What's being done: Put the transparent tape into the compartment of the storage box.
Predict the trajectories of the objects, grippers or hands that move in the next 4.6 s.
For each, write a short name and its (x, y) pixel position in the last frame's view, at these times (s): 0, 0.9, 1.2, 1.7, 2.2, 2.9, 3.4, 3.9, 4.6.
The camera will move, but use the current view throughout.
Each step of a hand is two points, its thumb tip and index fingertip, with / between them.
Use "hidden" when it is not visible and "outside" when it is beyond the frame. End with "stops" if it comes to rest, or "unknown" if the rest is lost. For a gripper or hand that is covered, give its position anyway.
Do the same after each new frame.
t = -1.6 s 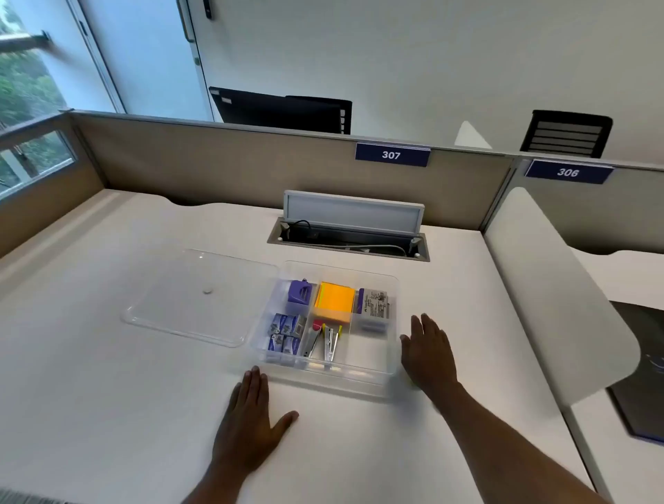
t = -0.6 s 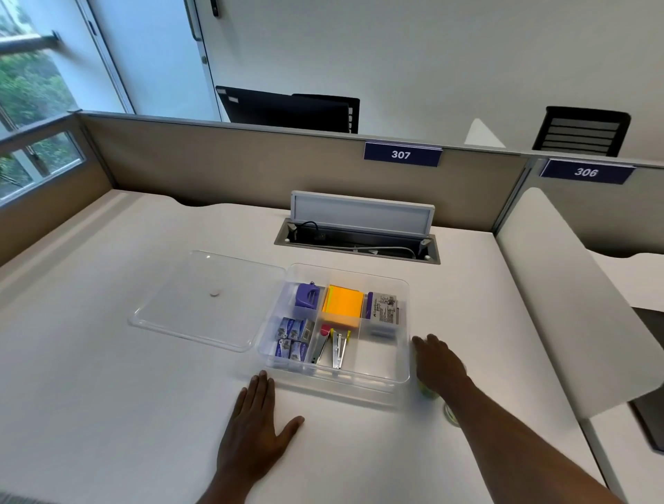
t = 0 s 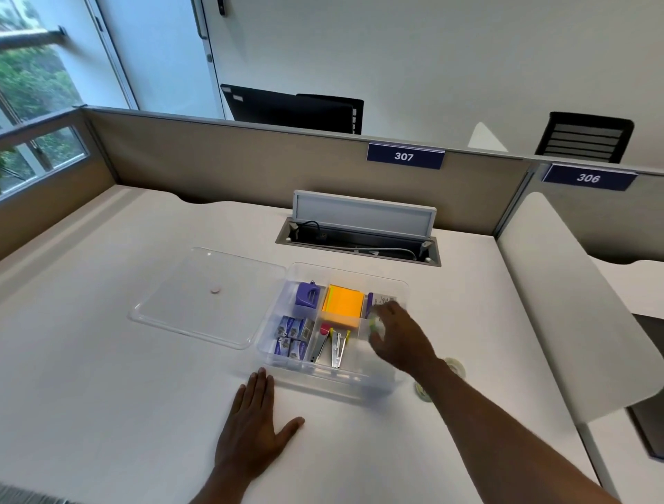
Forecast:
transparent tape roll: (377, 327) (364, 352) stops
transparent tape roll: (453, 369) (453, 369) (448, 367) (438, 364) (385, 317) (368, 346) (378, 353) stops
transparent tape roll: (423, 391) (423, 391) (423, 391) (423, 391) (423, 391) (423, 391) (423, 391) (416, 377) (370, 339)
right hand: (373, 333)/(372, 310) (372, 332)/(375, 326) (445, 358)/(448, 354) (444, 366)/(444, 361) (383, 329)/(385, 305) (374, 355)/(371, 337) (420, 330)/(423, 320) (420, 387)/(421, 372) (366, 344)/(371, 328)

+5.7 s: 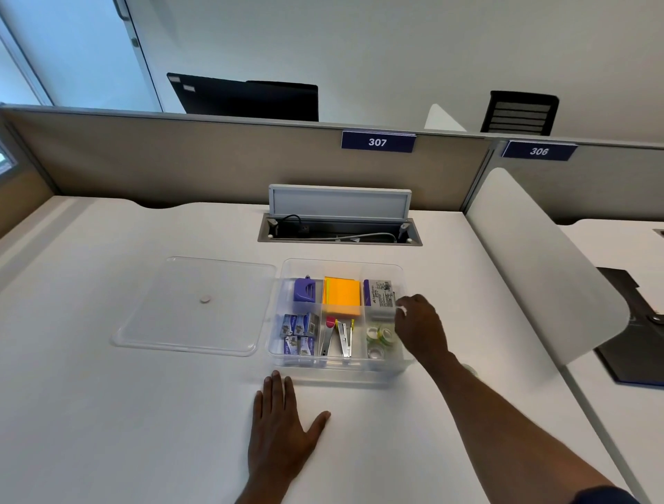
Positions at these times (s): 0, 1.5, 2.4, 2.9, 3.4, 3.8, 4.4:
transparent tape roll: (468, 371) (386, 336) (382, 333) hidden hidden hidden hidden
right hand: (401, 313)/(399, 307) (388, 347)/(382, 329) (385, 329)/(384, 320) (379, 339)/(378, 323) (374, 330)/(377, 316) (367, 334)/(373, 320) (382, 319)/(386, 307)

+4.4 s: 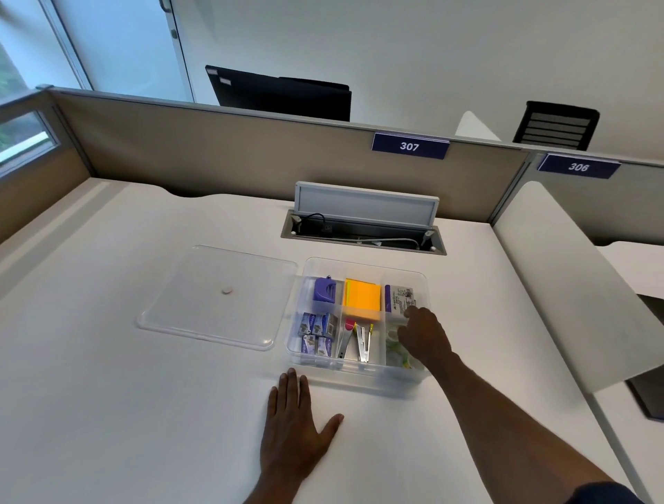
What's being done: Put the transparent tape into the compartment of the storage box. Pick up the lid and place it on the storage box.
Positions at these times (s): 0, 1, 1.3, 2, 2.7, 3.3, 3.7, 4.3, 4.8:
clear plastic lid: (222, 296) (222, 296) (222, 296) (222, 296) (222, 296) (218, 293) (220, 295) (211, 293) (229, 168)
left hand: (339, 417)/(302, 383) (338, 416)/(302, 381) (338, 416)/(302, 382) (338, 416)/(302, 380) (282, 359)/(254, 358) (208, 320)/(180, 337) (192, 308)/(184, 333) (177, 293)/(175, 288) (201, 204)/(205, 188)
right hand: (403, 327)/(408, 315) (398, 355)/(405, 339) (385, 359)/(400, 338) (398, 343)/(403, 339) (365, 290)/(365, 280) (280, 257)/(281, 263) (270, 257)/(273, 253) (266, 257)/(270, 255) (295, 156)/(270, 183)

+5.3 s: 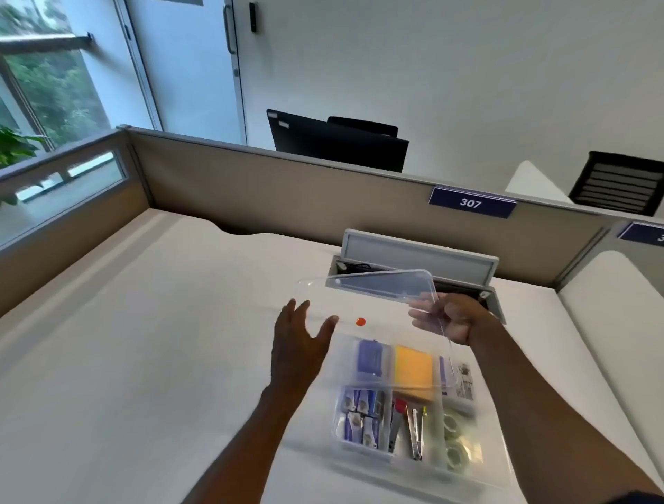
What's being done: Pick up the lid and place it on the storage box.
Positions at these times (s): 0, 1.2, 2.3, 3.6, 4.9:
clear plastic lid: (368, 327) (424, 397) (420, 396) (421, 396) (424, 401)
left hand: (334, 316)/(308, 301) (347, 366)/(344, 359) (352, 326)/(349, 330) (348, 347)/(346, 367) (341, 385)/(343, 394)
right hand: (429, 314)/(419, 301) (496, 386)/(501, 394) (488, 358)/(489, 354) (487, 376)/(481, 389) (507, 422)/(498, 440)

